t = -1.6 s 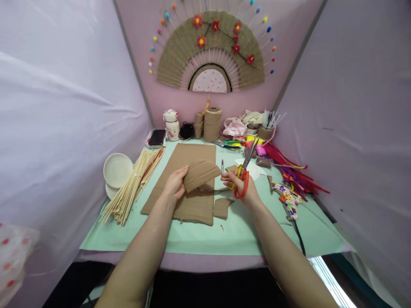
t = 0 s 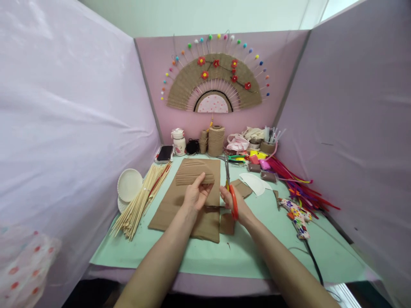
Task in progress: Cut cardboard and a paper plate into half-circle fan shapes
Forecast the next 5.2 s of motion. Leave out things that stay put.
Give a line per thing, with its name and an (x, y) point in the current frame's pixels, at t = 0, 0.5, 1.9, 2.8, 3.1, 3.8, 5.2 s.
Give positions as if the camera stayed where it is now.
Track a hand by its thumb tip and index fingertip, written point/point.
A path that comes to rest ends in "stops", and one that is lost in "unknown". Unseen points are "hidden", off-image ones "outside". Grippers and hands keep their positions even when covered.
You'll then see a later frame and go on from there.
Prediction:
half-circle cardboard piece: (194, 173) (191, 177) (194, 179) (200, 180) (202, 181) (202, 181) (198, 182)
red and yellow scissors: (229, 187) (218, 197) (221, 195) (228, 200) (230, 201) (230, 197) (226, 205)
left hand: (206, 173)/(203, 172) (199, 175)/(197, 171) (201, 178)/(200, 177) (209, 182)/(208, 179) (210, 183)/(210, 181) (211, 183)/(211, 181) (206, 181)/(206, 180)
right hand: (218, 187)/(225, 193) (208, 202)/(216, 204) (214, 199)/(218, 204) (218, 207)/(231, 206) (224, 207)/(232, 210) (224, 207)/(232, 204) (220, 207)/(224, 217)

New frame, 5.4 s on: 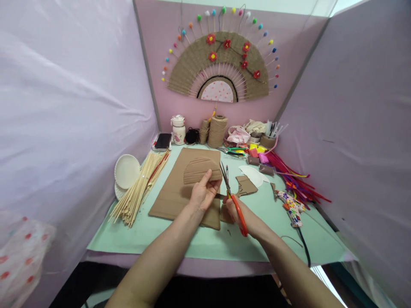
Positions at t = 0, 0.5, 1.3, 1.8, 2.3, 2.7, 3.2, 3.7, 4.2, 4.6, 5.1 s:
half-circle cardboard piece: (202, 171) (202, 170) (222, 180) (228, 181) (230, 198) (238, 206) (241, 210) (240, 211) (235, 200) (229, 190) (199, 166)
red and yellow scissors: (231, 194) (230, 194) (259, 167) (264, 168) (254, 192) (262, 197) (266, 203) (269, 205) (271, 187) (255, 180) (245, 164)
left hand: (211, 170)/(210, 169) (215, 171)/(212, 169) (236, 188)/(233, 181) (222, 174)/(221, 170) (228, 179)/(225, 180) (237, 190)/(237, 188) (241, 194)/(240, 191) (242, 196)/(239, 193) (232, 181)/(231, 179) (210, 169)/(218, 169) (182, 166)/(187, 167)
right hand: (225, 198)/(226, 208) (228, 196)/(225, 205) (237, 171)/(244, 169) (242, 173)/(249, 172) (242, 205)/(247, 194) (254, 218)/(260, 201) (257, 221)/(275, 215) (260, 214)/(278, 217) (258, 190)/(271, 199) (240, 188)/(251, 187) (243, 170)/(246, 168)

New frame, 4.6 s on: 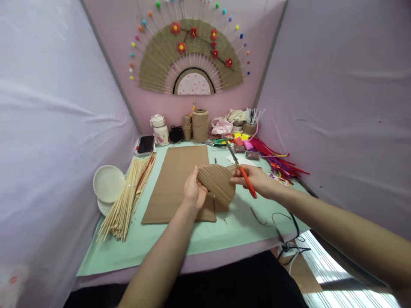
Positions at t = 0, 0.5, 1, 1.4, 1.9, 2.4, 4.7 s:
half-circle cardboard piece: (218, 182) (186, 164) (181, 161) (181, 161) (183, 160) (163, 196) hidden
red and yellow scissors: (240, 169) (231, 155) (223, 159) (223, 159) (223, 159) (223, 159) (229, 154)
large cardboard sheet: (181, 181) (181, 181) (181, 181) (181, 181) (181, 181) (182, 183) (167, 148)
cardboard scrap with long curved tail: (235, 173) (235, 173) (228, 182) (239, 175) (241, 174) stops
small cardboard scrap: (221, 206) (221, 206) (221, 206) (235, 198) (251, 190) stops
left hand: (196, 165)/(204, 164) (168, 168)/(173, 168) (173, 168)/(168, 168) (174, 168)/(169, 167) (176, 167)/(171, 167) (151, 199)/(148, 190) (165, 172)/(163, 168)
right hand: (228, 179)/(238, 175) (230, 160)/(233, 158) (215, 169)/(214, 164) (229, 200)/(219, 194) (255, 190)/(241, 182) (203, 223)/(197, 206) (226, 154)/(230, 157)

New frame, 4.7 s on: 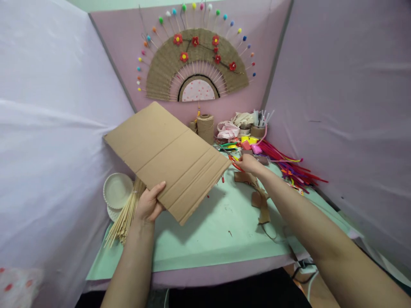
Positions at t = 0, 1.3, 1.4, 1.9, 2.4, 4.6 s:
red and yellow scissors: (234, 160) (237, 184) (237, 184) (237, 187) (240, 183) (242, 183)
large cardboard sheet: (168, 158) (149, 173) (149, 175) (147, 181) (148, 192) (144, 204)
left hand: (167, 181)/(166, 176) (193, 193)/(189, 187) (194, 194)/(190, 188) (195, 198)/(192, 193) (194, 210)/(193, 208) (206, 227)/(202, 227)
right hand: (231, 160)/(236, 163) (236, 180)/(232, 197) (236, 181)/(234, 198) (233, 182)/(231, 201) (239, 179)/(224, 195) (233, 177)/(228, 196)

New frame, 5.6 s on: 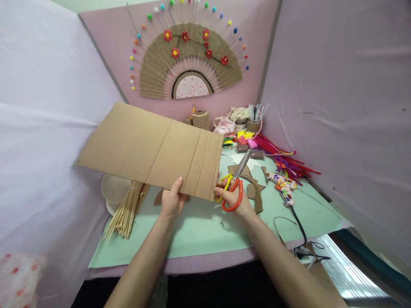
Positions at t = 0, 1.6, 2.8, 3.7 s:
large cardboard sheet: (157, 151) (178, 157) (177, 142) (150, 136)
left hand: (182, 177)/(179, 172) (167, 171)/(172, 167) (172, 174)/(178, 168) (182, 178)/(183, 169)
right hand: (215, 188)/(225, 184) (225, 181)/(231, 181) (196, 196)/(198, 193) (234, 186)/(237, 182)

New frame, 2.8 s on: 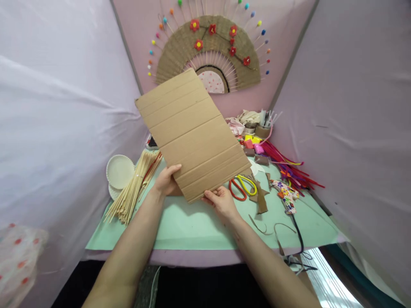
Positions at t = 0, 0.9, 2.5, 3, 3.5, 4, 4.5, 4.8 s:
red and yellow scissors: (240, 185) (237, 179) hidden (234, 197) (232, 197) (233, 198) (236, 198) (239, 196)
large cardboard sheet: (191, 134) (165, 124) (172, 124) (173, 127) (173, 131) (170, 131) (173, 132) (174, 133)
left hand: (182, 166)/(187, 161) (191, 172)/(191, 163) (196, 165)/(196, 156) (209, 158)/(208, 150) (213, 159)/(213, 155) (214, 162)/(215, 162) (217, 162)/(217, 162) (219, 166)/(220, 165)
right hand: (204, 191)/(204, 189) (238, 187)/(241, 184) unknown

